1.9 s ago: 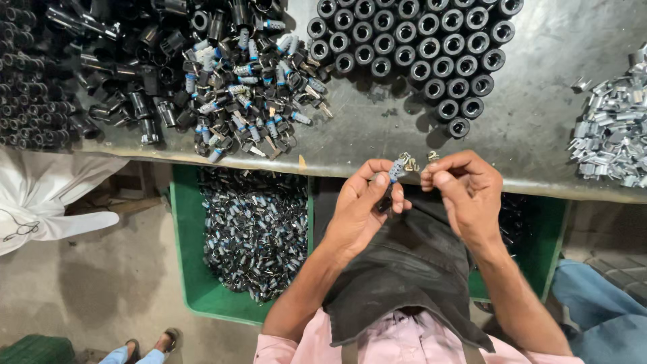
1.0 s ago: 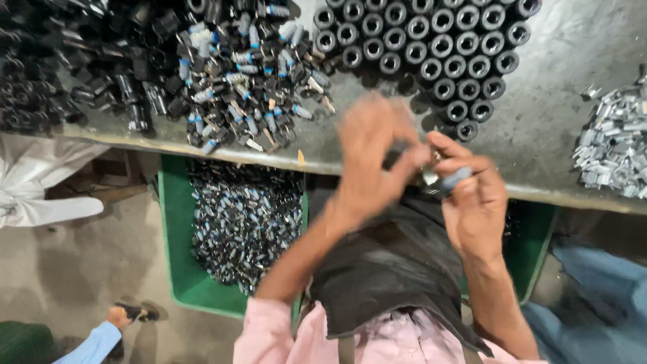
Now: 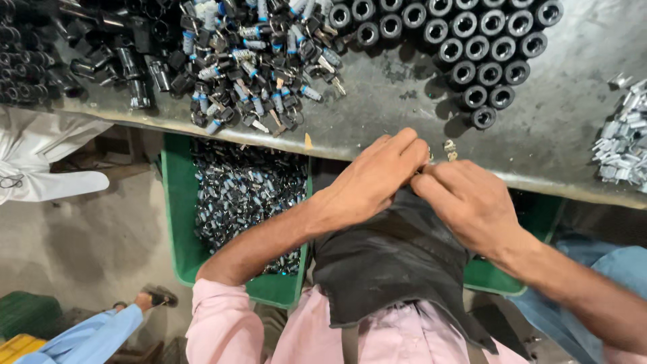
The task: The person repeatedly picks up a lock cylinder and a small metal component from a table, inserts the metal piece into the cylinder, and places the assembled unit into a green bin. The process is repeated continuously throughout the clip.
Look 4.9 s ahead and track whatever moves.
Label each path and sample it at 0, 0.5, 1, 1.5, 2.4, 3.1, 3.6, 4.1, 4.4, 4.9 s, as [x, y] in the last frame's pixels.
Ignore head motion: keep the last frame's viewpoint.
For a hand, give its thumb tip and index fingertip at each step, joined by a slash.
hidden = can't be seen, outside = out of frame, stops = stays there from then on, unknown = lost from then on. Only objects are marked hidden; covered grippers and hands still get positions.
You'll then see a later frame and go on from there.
grey-blue lock cylinder with keys: hidden hidden [383, 148] [419, 169] [435, 156] hidden hidden hidden hidden hidden
grey-blue lock cylinder with keys: hidden hidden hidden hidden hidden hidden hidden [319, 56] [331, 105] [385, 158]
black cylindrical lock housing: [367, 32] [367, 32] [367, 32] [367, 32] [404, 139] hidden hidden hidden hidden hidden
small brass clip: hidden hidden hidden hidden hidden hidden [406, 162] [416, 165] [416, 154] [397, 163]
left hand: [404, 179]/[421, 162] [309, 107]/[312, 96] [376, 152]/[380, 142] [407, 174]/[413, 160] [411, 144]/[401, 120] [407, 184]/[420, 167] [332, 83]/[337, 66] [345, 92]/[339, 77] [340, 100]/[342, 94] [380, 154]/[393, 140]
right hand: [425, 194]/[424, 184] [461, 216]/[460, 186] [438, 180]/[441, 173] [439, 173]/[449, 171] [446, 169]/[431, 142] [422, 195]/[416, 188] [441, 216]/[434, 190] [417, 168]/[423, 163] [418, 159]/[423, 152] [408, 167]/[416, 161]

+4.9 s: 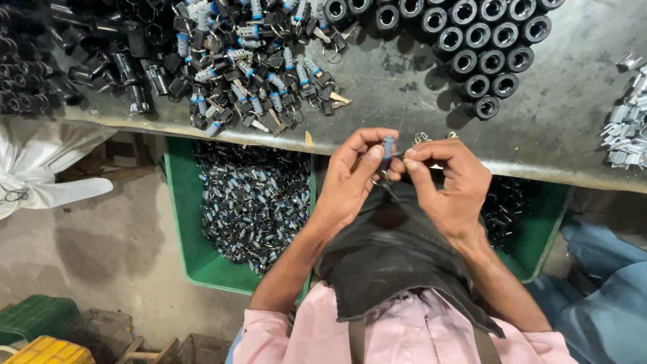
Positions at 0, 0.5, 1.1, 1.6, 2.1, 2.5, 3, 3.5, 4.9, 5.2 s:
grey-blue lock cylinder with keys: [387, 151] [397, 161] [470, 157] [430, 151] [419, 182] hidden hidden hidden hidden hidden
black cylindrical lock housing: [387, 17] [387, 17] [393, 93] [397, 152] [410, 173] hidden hidden hidden hidden hidden
left hand: [382, 146]/[396, 132] [386, 153]/[393, 146] [395, 37]/[385, 21] [411, 158]/[413, 137] [395, 175]/[405, 161] [390, 216]/[412, 188] [392, 205]/[407, 188] [365, 144]/[372, 141] [393, 155]/[405, 145] [395, 157]/[406, 147]
right hand: [412, 159]/[419, 153] [412, 161]/[422, 158] [474, 154]/[461, 149] [434, 162]/[439, 146] [414, 198]/[414, 186] [415, 218]/[413, 203] [427, 213]/[425, 203] [526, 238]/[514, 201] [416, 155]/[431, 153] [419, 156]/[434, 156]

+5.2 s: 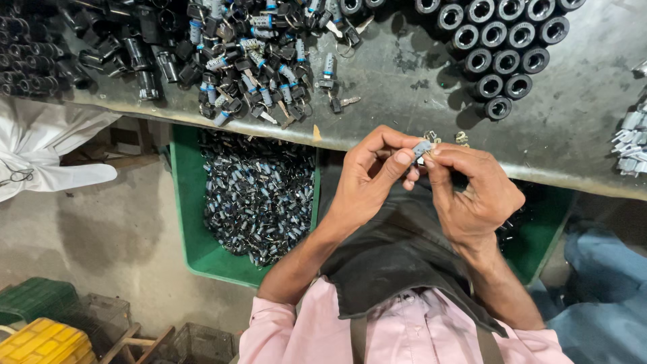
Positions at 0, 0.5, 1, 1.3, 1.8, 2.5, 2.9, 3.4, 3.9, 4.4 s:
grey-blue lock cylinder with keys: [421, 151] [480, 141] [426, 149] [421, 163] hidden hidden hidden hidden hidden hidden
grey-blue lock cylinder with keys: [329, 67] [329, 67] [329, 67] [329, 67] [329, 67] [364, 114] [411, 146] stops
black cylindrical lock housing: [351, 5] [378, 75] [405, 141] [444, 167] [508, 209] hidden hidden hidden hidden hidden
left hand: [405, 155]/[416, 146] [370, 27]/[347, 9] [401, 152]/[414, 118] [410, 158]/[424, 135] [467, 267]/[484, 205] [361, 124]/[362, 110] [395, 152]/[406, 144] stops
right hand: [429, 155]/[444, 155] [482, 149]/[458, 141] [429, 157]/[433, 137] [420, 176]/[425, 160] [491, 227]/[498, 190] [404, 166]/[406, 142] [430, 155]/[436, 148] [432, 144]/[435, 136] [429, 147]/[433, 146] [429, 144]/[436, 137]

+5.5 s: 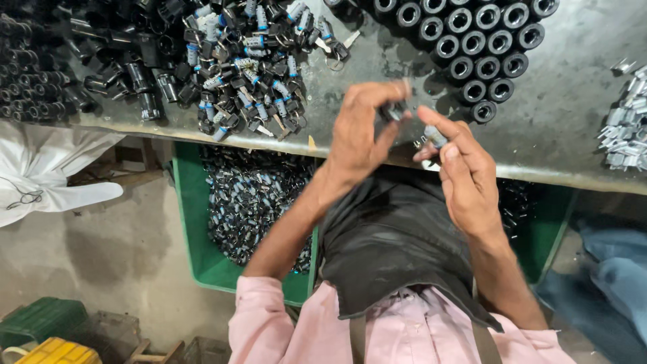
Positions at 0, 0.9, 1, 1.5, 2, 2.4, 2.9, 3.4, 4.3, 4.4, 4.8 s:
grey-blue lock cylinder with keys: [436, 136] [425, 178] hidden hidden hidden hidden hidden hidden hidden hidden hidden
grey-blue lock cylinder with keys: [325, 28] hidden hidden hidden [328, 49] [363, 132] [403, 144] [415, 147] [441, 161] [451, 166] [535, 174]
small brass clip: hidden hidden hidden hidden hidden [448, 166] [439, 152] [430, 147] [450, 161] [460, 167] hidden
left hand: [398, 120]/[392, 95] [407, 171]/[415, 150] [382, 182]/[405, 155] [388, 131]/[393, 133] [331, 50]/[332, 47] [367, 141]/[379, 123] [392, 153]/[400, 139] [400, 157]/[413, 145] [426, 169]/[437, 156] [434, 171]/[446, 158] [482, 160]/[474, 146]
right hand: [448, 151]/[432, 127] [414, 180]/[431, 162] [422, 190]/[406, 180] [532, 224]/[534, 199] [447, 178]/[461, 148] [446, 163]/[454, 156] [448, 150]/[452, 142] [444, 150]/[441, 139] [454, 166]/[468, 170] [462, 173]/[477, 177] [551, 182]/[531, 164]

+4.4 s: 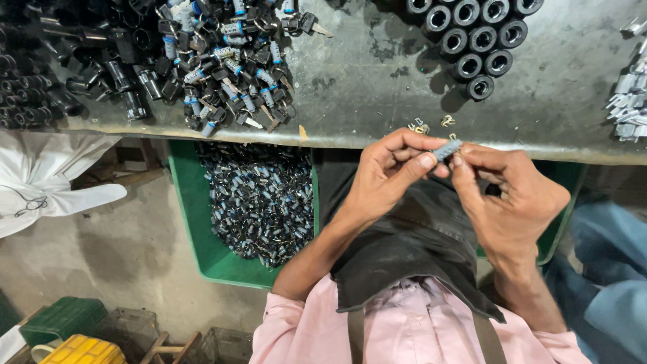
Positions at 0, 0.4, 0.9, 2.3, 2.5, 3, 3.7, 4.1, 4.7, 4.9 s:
grey-blue lock cylinder with keys: [446, 151] [535, 155] [464, 140] hidden hidden hidden hidden hidden hidden hidden
grey-blue lock cylinder with keys: hidden hidden hidden outside outside [398, 131] [433, 146] [451, 138] [418, 142] [422, 150]
black cylindrical lock housing: [480, 87] [480, 87] [440, 136] hidden hidden hidden hidden hidden hidden hidden
black cylindrical lock housing: hidden hidden hidden hidden hidden hidden outside [321, 25] [393, 138] [413, 147]
small brass clip: [452, 136] [452, 136] [452, 136] [452, 136] [451, 140] [407, 129] hidden hidden hidden hidden
left hand: [429, 157]/[441, 142] [479, 143]/[470, 129] [437, 148]/[448, 120] [305, 18]/outside [313, 29]/[297, 18] [383, 133]/[394, 131] [405, 122]/[389, 124] [342, 10]/outside [397, 126]/[408, 98] [399, 138]/[408, 114]
right hand: [458, 158]/[474, 162] [552, 163]/[531, 145] [462, 145]/[467, 126] [438, 160]/[438, 153] [461, 149]/[457, 140] [412, 131]/[423, 131] [437, 139]/[422, 127] [439, 126]/[427, 123] [412, 145]/[416, 133] [408, 152]/[417, 139]

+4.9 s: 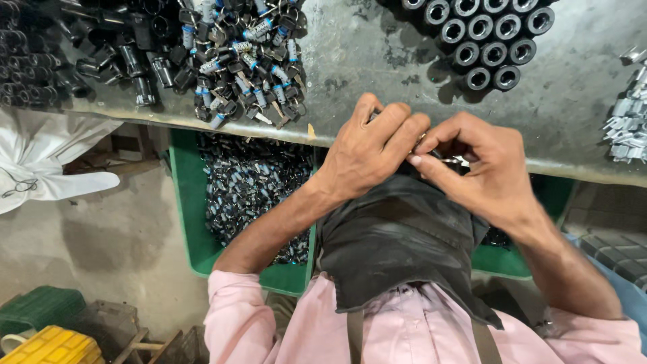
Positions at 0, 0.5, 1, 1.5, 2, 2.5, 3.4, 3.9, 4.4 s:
grey-blue lock cylinder with keys: hidden hidden hidden [404, 106] [439, 138] [561, 145] [428, 141] hidden hidden
black cylindrical lock housing: [426, 150] [464, 172] hidden hidden hidden hidden hidden hidden hidden
black cylindrical lock housing: [477, 78] [477, 78] [477, 78] [477, 78] [477, 78] [480, 74] [418, 138] hidden hidden
left hand: [410, 142]/[421, 119] [429, 193]/[447, 142] outside [397, 115]/[406, 104] [422, 145]/[432, 139] [475, 109]/[478, 91] [412, 142]/[429, 130] [405, 162]/[410, 141] [326, 17]/outside
right hand: [419, 156]/[429, 144] [450, 190]/[452, 165] [456, 178]/[465, 150] [457, 150]/[465, 139] [451, 141]/[464, 139] [560, 152]/[533, 146] [434, 158]/[439, 144] [420, 184]/[415, 164] [499, 199]/[499, 169]

